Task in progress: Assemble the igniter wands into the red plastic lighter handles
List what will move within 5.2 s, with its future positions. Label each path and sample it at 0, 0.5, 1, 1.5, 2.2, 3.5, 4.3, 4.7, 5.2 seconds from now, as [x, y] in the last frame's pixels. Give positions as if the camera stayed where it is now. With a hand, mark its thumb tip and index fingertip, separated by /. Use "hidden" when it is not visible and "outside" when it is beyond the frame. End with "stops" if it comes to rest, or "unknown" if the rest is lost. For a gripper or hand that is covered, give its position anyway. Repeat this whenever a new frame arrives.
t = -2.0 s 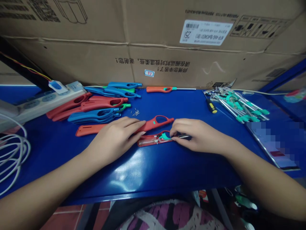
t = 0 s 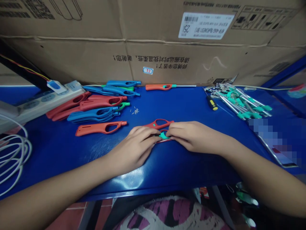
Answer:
right hand: [173, 138]/[169, 141] [171, 139]/[168, 141] [170, 139]/[168, 140] [170, 138]/[168, 140] [170, 138]/[170, 141] [171, 134]/[169, 132] [174, 143]/[171, 143] [175, 149]/[167, 146] [173, 148]/[170, 150]

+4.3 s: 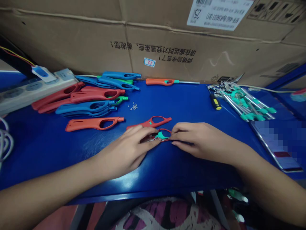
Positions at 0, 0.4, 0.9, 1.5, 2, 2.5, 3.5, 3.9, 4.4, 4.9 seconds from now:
left hand: [149, 147]/[164, 141] [149, 148]/[164, 141] [150, 147]/[164, 142] [148, 147]/[165, 142] [149, 147]/[166, 141] [149, 147]/[167, 141] [147, 147]/[167, 140] [148, 141]/[162, 133] [142, 131]/[144, 121] [145, 133]/[147, 120]
right hand: [175, 144]/[171, 144] [175, 150]/[167, 146] [173, 150]/[170, 151] [173, 150]/[168, 149] [173, 151]/[168, 149] [173, 152]/[170, 150] [175, 136]/[164, 136] [175, 124]/[164, 122] [172, 124]/[169, 122] [173, 127]/[174, 126]

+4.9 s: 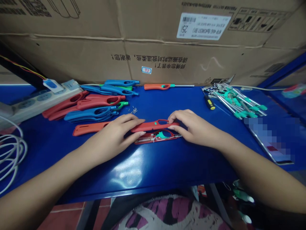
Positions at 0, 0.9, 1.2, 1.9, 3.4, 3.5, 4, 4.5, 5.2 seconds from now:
red lighter handle cover shell: [152, 126] [153, 136] [153, 136] [153, 136] [153, 131] [154, 134] [151, 135] [152, 131] [154, 127]
red lighter body with igniter wand: [155, 137] [155, 140] [155, 140] [155, 140] [155, 136] [156, 138] [152, 138] [153, 133] [155, 129]
left hand: [145, 133]/[146, 122] [145, 143]/[147, 135] [144, 143]/[147, 134] [145, 143]/[146, 134] [149, 141]/[153, 128] [149, 143]/[152, 130] [149, 140]/[152, 134] [148, 138]/[148, 135] [146, 135]/[148, 129]
right hand: [170, 127]/[171, 126] [171, 139]/[172, 137] [170, 138]/[171, 138] [170, 137]/[172, 137] [162, 129]/[163, 133] [163, 132]/[163, 134] [162, 137]/[157, 131] [164, 129]/[165, 125] [174, 123]/[172, 122]

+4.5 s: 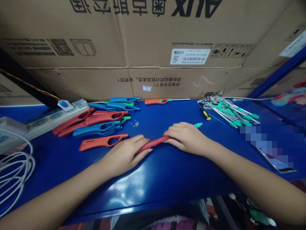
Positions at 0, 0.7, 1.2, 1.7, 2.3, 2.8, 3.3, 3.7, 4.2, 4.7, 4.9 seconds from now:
red lighter body with igniter wand: [155, 144] [157, 140] [156, 140] [157, 143] [157, 146] [156, 144] [159, 146] [160, 144] [164, 144] stops
black and yellow screwdriver: [205, 114] [205, 114] [205, 114] [205, 114] [205, 114] [205, 114] [205, 114] [205, 114] [203, 104] [151, 119] [149, 120]
left hand: [151, 150]/[150, 147] [148, 147]/[149, 141] [148, 148]/[149, 143] [147, 149]/[149, 142] [147, 151]/[151, 145] [148, 149]/[150, 140] [150, 152]/[151, 139] [148, 149]/[150, 138] [149, 149]/[154, 140] [148, 153]/[154, 142] [149, 153]/[154, 142]
right hand: [165, 140]/[166, 137] [174, 135]/[172, 133] [173, 135]/[171, 133] [172, 137]/[170, 137] [172, 139]/[171, 139] [171, 140]/[171, 138] [175, 137]/[178, 136] [183, 123]/[187, 124] [198, 106]/[199, 102] [154, 117]/[153, 116] [151, 119]/[150, 118]

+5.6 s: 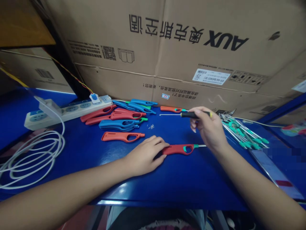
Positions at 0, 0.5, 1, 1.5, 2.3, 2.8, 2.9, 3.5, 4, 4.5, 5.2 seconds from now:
red lighter body with igniter wand: [180, 151] [185, 153] [186, 153] [185, 153] [191, 151] [179, 155] [179, 154] [179, 154] [178, 155] [177, 156] [180, 156]
black and yellow screwdriver: [187, 114] [192, 131] [194, 131] [204, 133] hidden [212, 134] [212, 133] [214, 134] [213, 137] [212, 139] [196, 136]
small silver screw: [160, 115] [169, 147] [168, 149] [171, 150] hidden hidden hidden hidden hidden hidden hidden
left hand: [165, 155]/[172, 147] [171, 154]/[172, 143] [169, 152]/[170, 153] [170, 156]/[170, 157] [172, 163]/[172, 162] [168, 161]/[173, 147] [167, 160]/[173, 147] [168, 160]/[174, 148] [168, 161]/[176, 149] [169, 161]/[174, 151] [170, 162]/[171, 156]
right hand: [193, 110]/[191, 113] [194, 116]/[191, 126] [193, 117]/[190, 126] [193, 126]/[190, 126] [179, 151]/[184, 125] [183, 137]/[192, 117] [183, 137]/[192, 117] [183, 139]/[195, 118] [182, 142]/[193, 121] [179, 145]/[189, 124] [176, 136]/[171, 116]

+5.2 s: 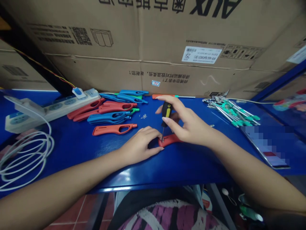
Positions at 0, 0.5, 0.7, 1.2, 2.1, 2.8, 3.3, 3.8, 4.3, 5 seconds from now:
red lighter body with igniter wand: [172, 141] [173, 142] [174, 141] [172, 142] [169, 144] [167, 145] [172, 142] [170, 144] stops
black and yellow screwdriver: [166, 115] [171, 122] [169, 121] [170, 123] [173, 126] [175, 129] [170, 121] [174, 126] [170, 127] [175, 125]
right hand: [163, 122]/[156, 101] [167, 124]/[159, 111] [172, 120]/[157, 108] [165, 129]/[159, 107] [167, 130]/[162, 116] [168, 133]/[160, 119] [175, 122]/[161, 110] [169, 128]/[160, 115] [173, 127]/[160, 116] [171, 127]/[161, 113]

